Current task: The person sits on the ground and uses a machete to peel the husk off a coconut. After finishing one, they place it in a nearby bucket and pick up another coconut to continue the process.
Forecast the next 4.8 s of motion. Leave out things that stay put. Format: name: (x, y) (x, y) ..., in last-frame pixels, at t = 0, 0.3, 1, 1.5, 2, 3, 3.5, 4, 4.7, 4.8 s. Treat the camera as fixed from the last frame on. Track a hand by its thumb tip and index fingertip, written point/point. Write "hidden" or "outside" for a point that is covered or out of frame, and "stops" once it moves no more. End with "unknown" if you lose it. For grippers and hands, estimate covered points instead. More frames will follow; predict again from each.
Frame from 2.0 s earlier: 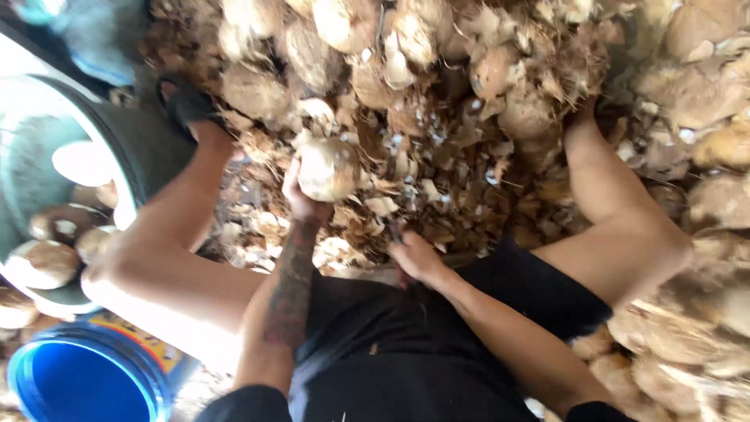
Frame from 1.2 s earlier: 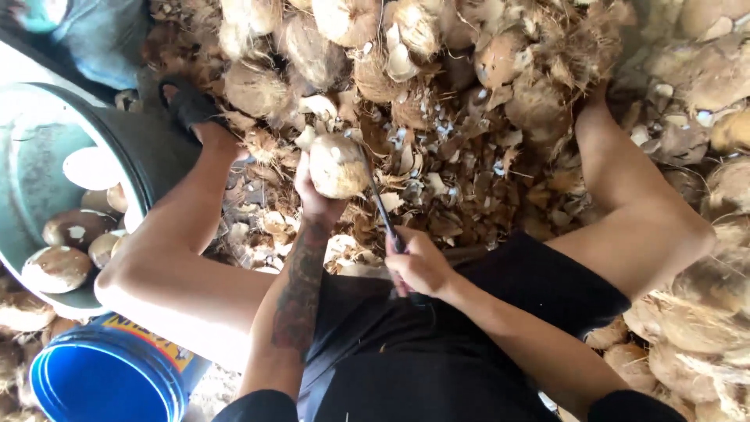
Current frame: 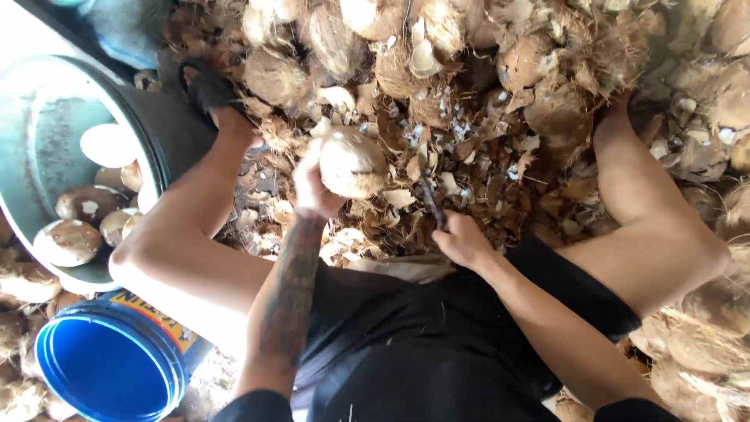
curved machete: (430, 197) (459, 146) (410, 188) (421, 203) (407, 211) (408, 179) (428, 201) (392, 194) (531, 140) (629, 222)
left hand: (320, 120)/(351, 119) (311, 138)/(343, 129) (322, 146)/(349, 133) (326, 151)/(347, 147) (340, 146)/(358, 140) (331, 145)/(346, 139) (318, 136)/(346, 129) (339, 147)/(356, 139) (319, 140)/(352, 130) (324, 144)/(351, 136)
right hand: (436, 233)/(441, 238) (440, 208)/(441, 215) (403, 257)/(408, 257) (425, 240)/(431, 251) (409, 241)/(415, 239) (412, 239)/(417, 245) (417, 236)/(421, 249) (411, 233)/(412, 235) (444, 225)/(451, 218) (446, 245)/(460, 253)

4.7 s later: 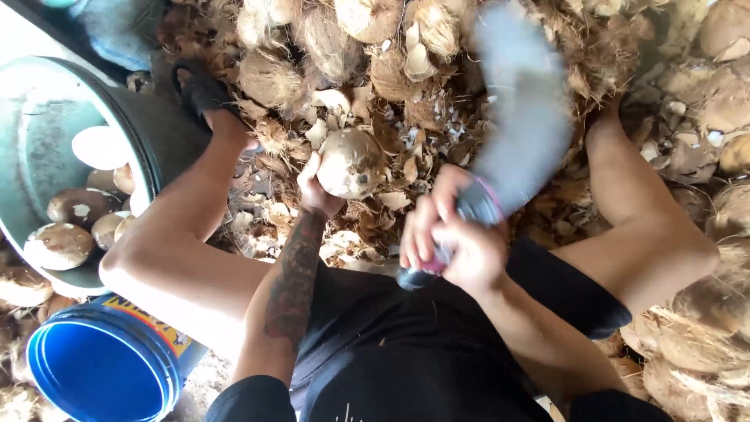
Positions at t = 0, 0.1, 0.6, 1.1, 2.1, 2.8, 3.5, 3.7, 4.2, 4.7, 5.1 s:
pale brown coconut: (350, 164) (348, 169) (361, 185) (338, 177) (336, 159) (350, 157) (353, 169) (358, 175) (340, 165) (337, 170) (337, 170)
curved machete: (521, 147) (619, 226) (464, 161) (412, 193) (459, 168) (497, 162) (510, 263) (406, 220) (375, 200) (454, 244) (449, 150)
left hand: (314, 148)/(347, 137) (319, 152)/(346, 144) (336, 158)/(359, 157) (304, 148)/(336, 143) (295, 148)/(328, 132) (338, 146)/(341, 133) (334, 148)/(351, 146) (340, 168)/(349, 149) (318, 148)/(336, 143) (305, 150)/(334, 147) (294, 142)/(333, 142)
right hand: (438, 231)/(445, 224) (440, 251)/(455, 259) (420, 240)/(429, 255) (413, 245)/(420, 257) (404, 272)/(410, 267) (436, 231)/(447, 240) (419, 238)/(432, 249) (409, 252)/(410, 253) (396, 243)/(398, 247) (400, 256)/(409, 257) (419, 225)/(420, 228)

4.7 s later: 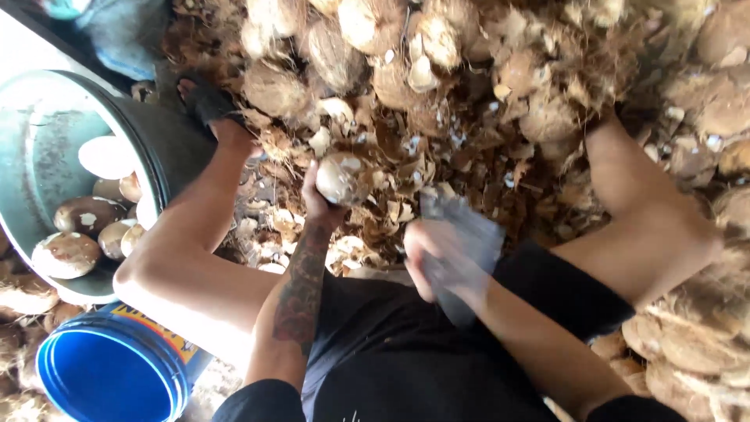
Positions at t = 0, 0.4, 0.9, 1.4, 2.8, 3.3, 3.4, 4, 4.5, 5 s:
pale brown coconut: (342, 179) (342, 180) (336, 182) (349, 182) (347, 189) (345, 192) (346, 191) (345, 199) (330, 172) (329, 174)
curved machete: (459, 252) (454, 160) (410, 190) (394, 211) (547, 287) (459, 178) (555, 273) (387, 227) (564, 266) (390, 199)
left hand: (311, 160)/(339, 157) (300, 154)/(338, 153) (293, 162)/(325, 153) (322, 170)/(340, 159) (321, 171)/(346, 169) (316, 170)/(345, 166) (321, 175)/(348, 174) (320, 176)/(339, 172) (307, 170)/(324, 145) (287, 150)/(324, 139)
right hand: (406, 264)/(414, 266) (426, 235)/(427, 238) (418, 254)/(421, 257) (411, 266)/(413, 265) (410, 270)/(418, 278) (420, 244)/(429, 265) (419, 263)/(433, 268) (411, 284)/(415, 282) (427, 324)/(444, 327) (407, 255)/(413, 257)

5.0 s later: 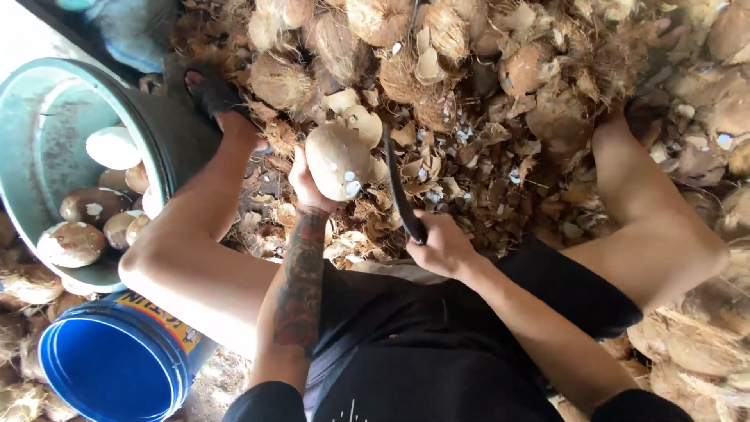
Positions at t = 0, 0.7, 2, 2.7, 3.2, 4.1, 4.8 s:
pale brown coconut: (337, 162) (369, 184) (370, 178) (374, 189) (364, 180) (372, 193) (362, 187)
curved machete: (397, 190) (386, 222) (439, 182) (403, 201) (432, 177) (408, 187) (426, 182)
left hand: (297, 137)/(333, 126) (363, 151)/(366, 159) (340, 141)/(370, 147) (359, 160)/(381, 160) (338, 152)/(368, 142) (360, 168)/(378, 166) (333, 161)/(358, 150)
right hand: (414, 246)/(420, 248) (422, 243)/(422, 232) (439, 225)/(448, 224) (417, 230)/(422, 235) (429, 220)/(434, 222) (409, 214)/(414, 220) (423, 192)/(427, 216)

